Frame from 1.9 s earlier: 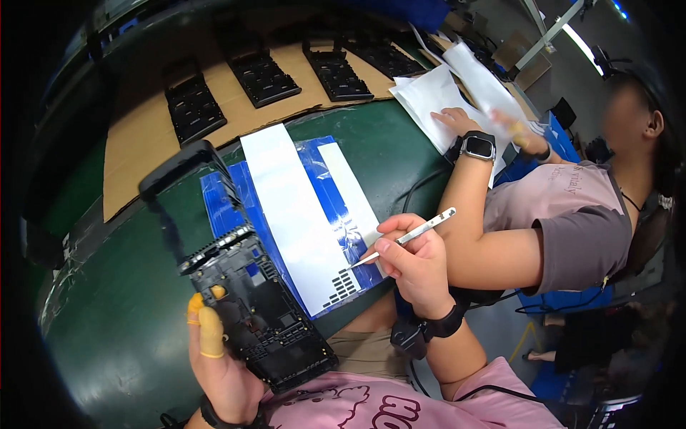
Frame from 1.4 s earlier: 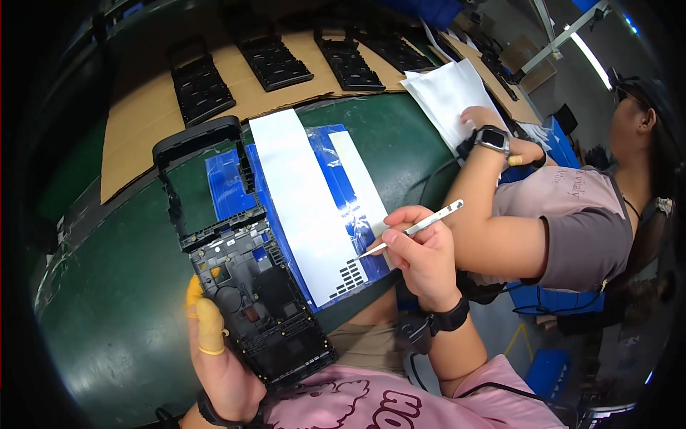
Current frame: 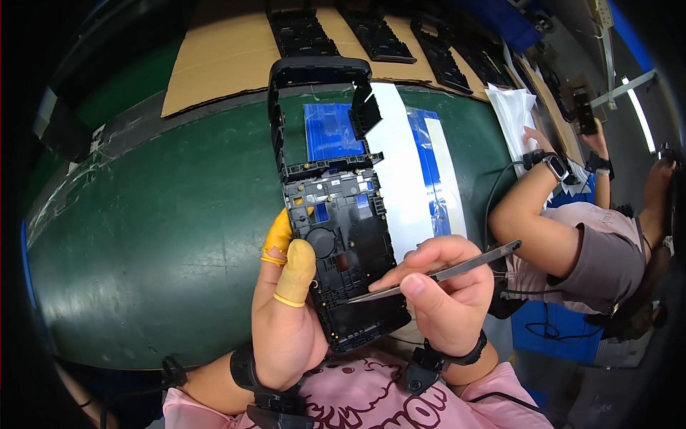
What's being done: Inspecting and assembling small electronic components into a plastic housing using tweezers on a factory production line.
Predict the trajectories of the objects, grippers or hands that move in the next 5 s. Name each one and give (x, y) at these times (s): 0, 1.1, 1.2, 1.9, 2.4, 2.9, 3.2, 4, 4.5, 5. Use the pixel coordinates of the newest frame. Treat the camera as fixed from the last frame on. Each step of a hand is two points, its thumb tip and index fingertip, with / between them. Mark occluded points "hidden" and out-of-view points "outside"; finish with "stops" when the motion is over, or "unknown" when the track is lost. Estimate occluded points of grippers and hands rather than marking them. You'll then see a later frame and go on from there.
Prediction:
metal tweezers: (434, 277) (433, 274) (433, 273) (482, 230) (476, 230) (478, 230) (469, 234) (427, 254) (425, 256) (432, 254)
right hand: (412, 286)/(412, 258) (407, 282)/(408, 254) (405, 281)/(408, 253) (467, 224)/(469, 213) (459, 226)/(462, 215) (460, 226)/(463, 215) unknown

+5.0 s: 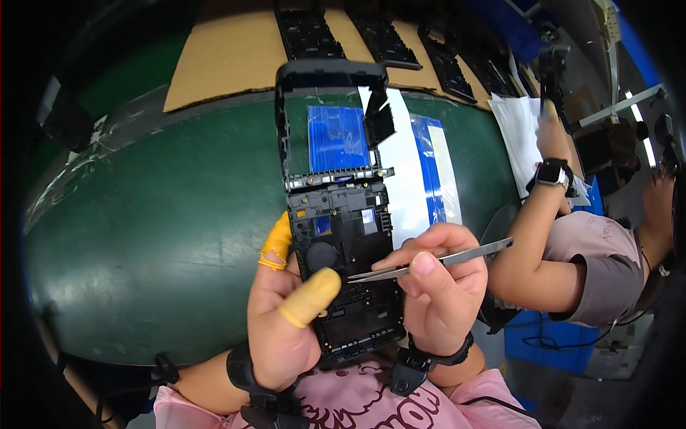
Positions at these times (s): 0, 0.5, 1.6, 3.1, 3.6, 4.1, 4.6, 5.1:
metal tweezers: (434, 263) (489, 287) (484, 246) (443, 280) (439, 278) (436, 276) (488, 249) (480, 244)
black plastic housing: (341, 220) (181, 55) hidden hidden hidden hidden hidden hidden
black plastic housing: (307, 30) (307, 30) (172, 197) (347, 205) (344, 205) (341, 202) (336, 195) (346, 206)
left hand: (323, 270)/(309, 210) (157, 48)/(172, 38) (108, 217)/(124, 174) (316, 248)/(300, 200) (319, 249)/(306, 199) (319, 249)/(307, 198) (345, 294)/(289, 200) (317, 247)/(294, 198)
right hand: (421, 266)/(423, 238) (477, 286)/(480, 268) (465, 238)/(467, 229) (418, 289)/(421, 261) (413, 278)/(419, 257) (410, 283)/(411, 256) (474, 245)/(476, 224) (466, 240)/(468, 229)

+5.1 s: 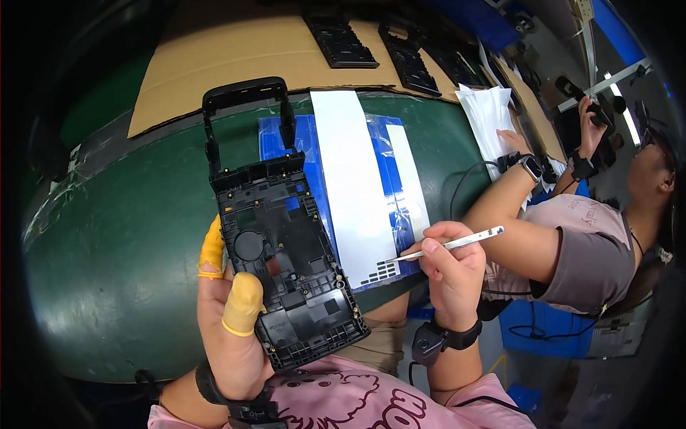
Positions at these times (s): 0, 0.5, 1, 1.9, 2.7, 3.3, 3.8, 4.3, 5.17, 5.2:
metal tweezers: (446, 246) (444, 248) (374, 268) (356, 273) (433, 298) (471, 308) (472, 313) (457, 275) (450, 254) (449, 253)
black plastic housing: (273, 227) (271, 218) (289, 224) (271, 230) (282, 228) (239, 244) (112, 97) hidden hidden hidden
black plastic housing: hidden hidden hidden hidden (262, 33) (262, 33) (262, 33) (266, 30) (305, 257) (306, 254)
left hand: (247, 272)/(238, 217) (228, 258)/(233, 213) (250, 263)/(249, 220) (238, 271)/(243, 225) (240, 268)/(248, 222) (225, 296)/(202, 218) (110, 66)/(101, 59) (246, 42)/(231, 43) (242, 334)/(222, 248) (246, 330)/(223, 244)
right hand: (430, 242)/(431, 230) (429, 243)/(431, 231) (348, 280)/(354, 251) (332, 275)/(334, 256) unknown

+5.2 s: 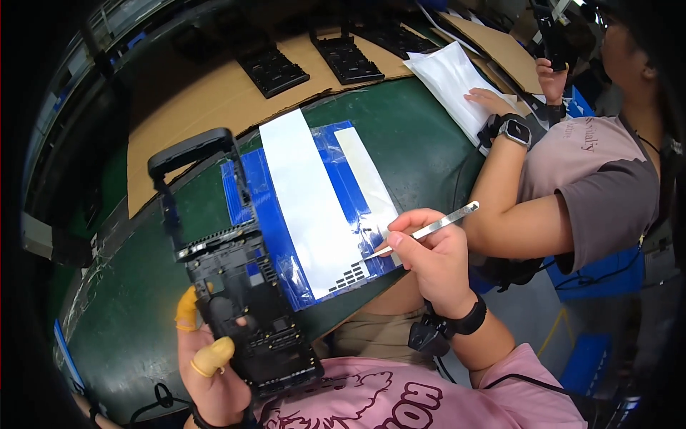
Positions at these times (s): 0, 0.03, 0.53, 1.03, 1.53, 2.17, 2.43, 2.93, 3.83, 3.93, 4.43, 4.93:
metal tweezers: (420, 233) (418, 232) (417, 232) (419, 237) (321, 295) (317, 294) (315, 295) (339, 282) (400, 251) (398, 252) (313, 284) (298, 284)
black plastic housing: (234, 273) (234, 271) (246, 243) (238, 244) (221, 254) (218, 256) (217, 258) (223, 253) (214, 261) (212, 262) (225, 268) (223, 260)
left hand: (222, 342)/(203, 281) (224, 339)/(205, 279) (229, 294)/(228, 255) (231, 294)/(225, 256) (224, 296)/(220, 259) (223, 297)/(219, 258) (223, 299)/(218, 259) (262, 325)/(217, 258) (202, 291)/(213, 255) (203, 291)/(213, 255) (221, 298)/(223, 257) unknown
right hand: (393, 238)/(393, 227) (392, 239)/(391, 227) (390, 237)/(390, 227) (395, 240)/(397, 228) (300, 307)/(292, 282) (297, 302)/(298, 281) (294, 301)/(296, 280) (327, 284)/(322, 261) (378, 255)/(378, 240) (376, 256)/(376, 241) (289, 300)/(289, 274) (280, 293)/(277, 270)

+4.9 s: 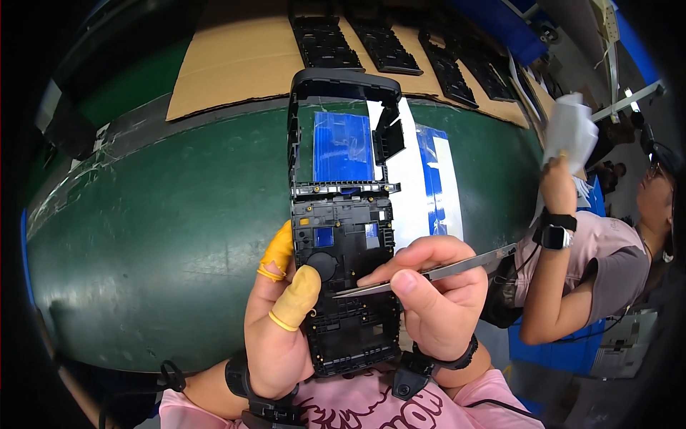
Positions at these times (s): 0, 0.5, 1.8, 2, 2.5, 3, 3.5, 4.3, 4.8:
metal tweezers: (429, 276) (444, 262) (500, 273) (498, 255) (480, 266) (477, 266) (482, 281) (432, 291) (436, 288)
black plastic housing: (322, 39) (322, 39) (305, 36) (288, 24) (308, 217) (377, 206) (385, 213) (342, 212) (355, 207)
right hand: (403, 280)/(402, 255) (415, 269)/(413, 240) (482, 267)/(480, 254) (475, 251)/(475, 239) (456, 265)/(456, 252) (454, 265)/(452, 253) (467, 286)/(465, 268) (401, 302)/(399, 279) (400, 299)/(396, 275)

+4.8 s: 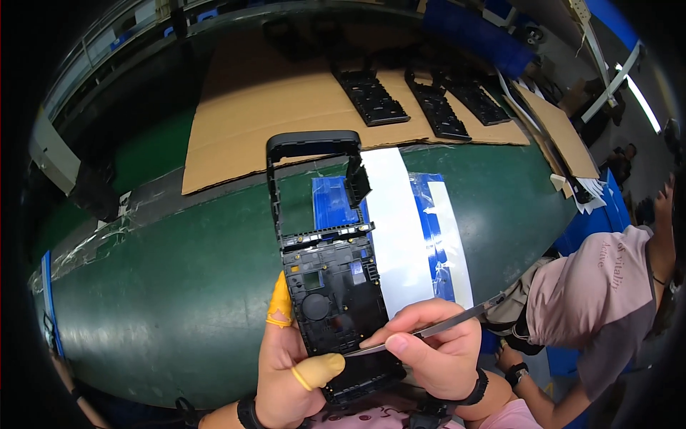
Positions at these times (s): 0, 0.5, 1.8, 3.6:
metal tweezers: (427, 331) (484, 297) (476, 301) hidden
black plastic housing: (332, 273) (309, 273) (313, 277) hidden
left hand: (346, 349)/(309, 263) (291, 346)/(277, 262) (269, 301)/(286, 266) unknown
right hand: (393, 344)/(387, 323) (462, 300)/(461, 287) (456, 302)/(455, 290) unknown

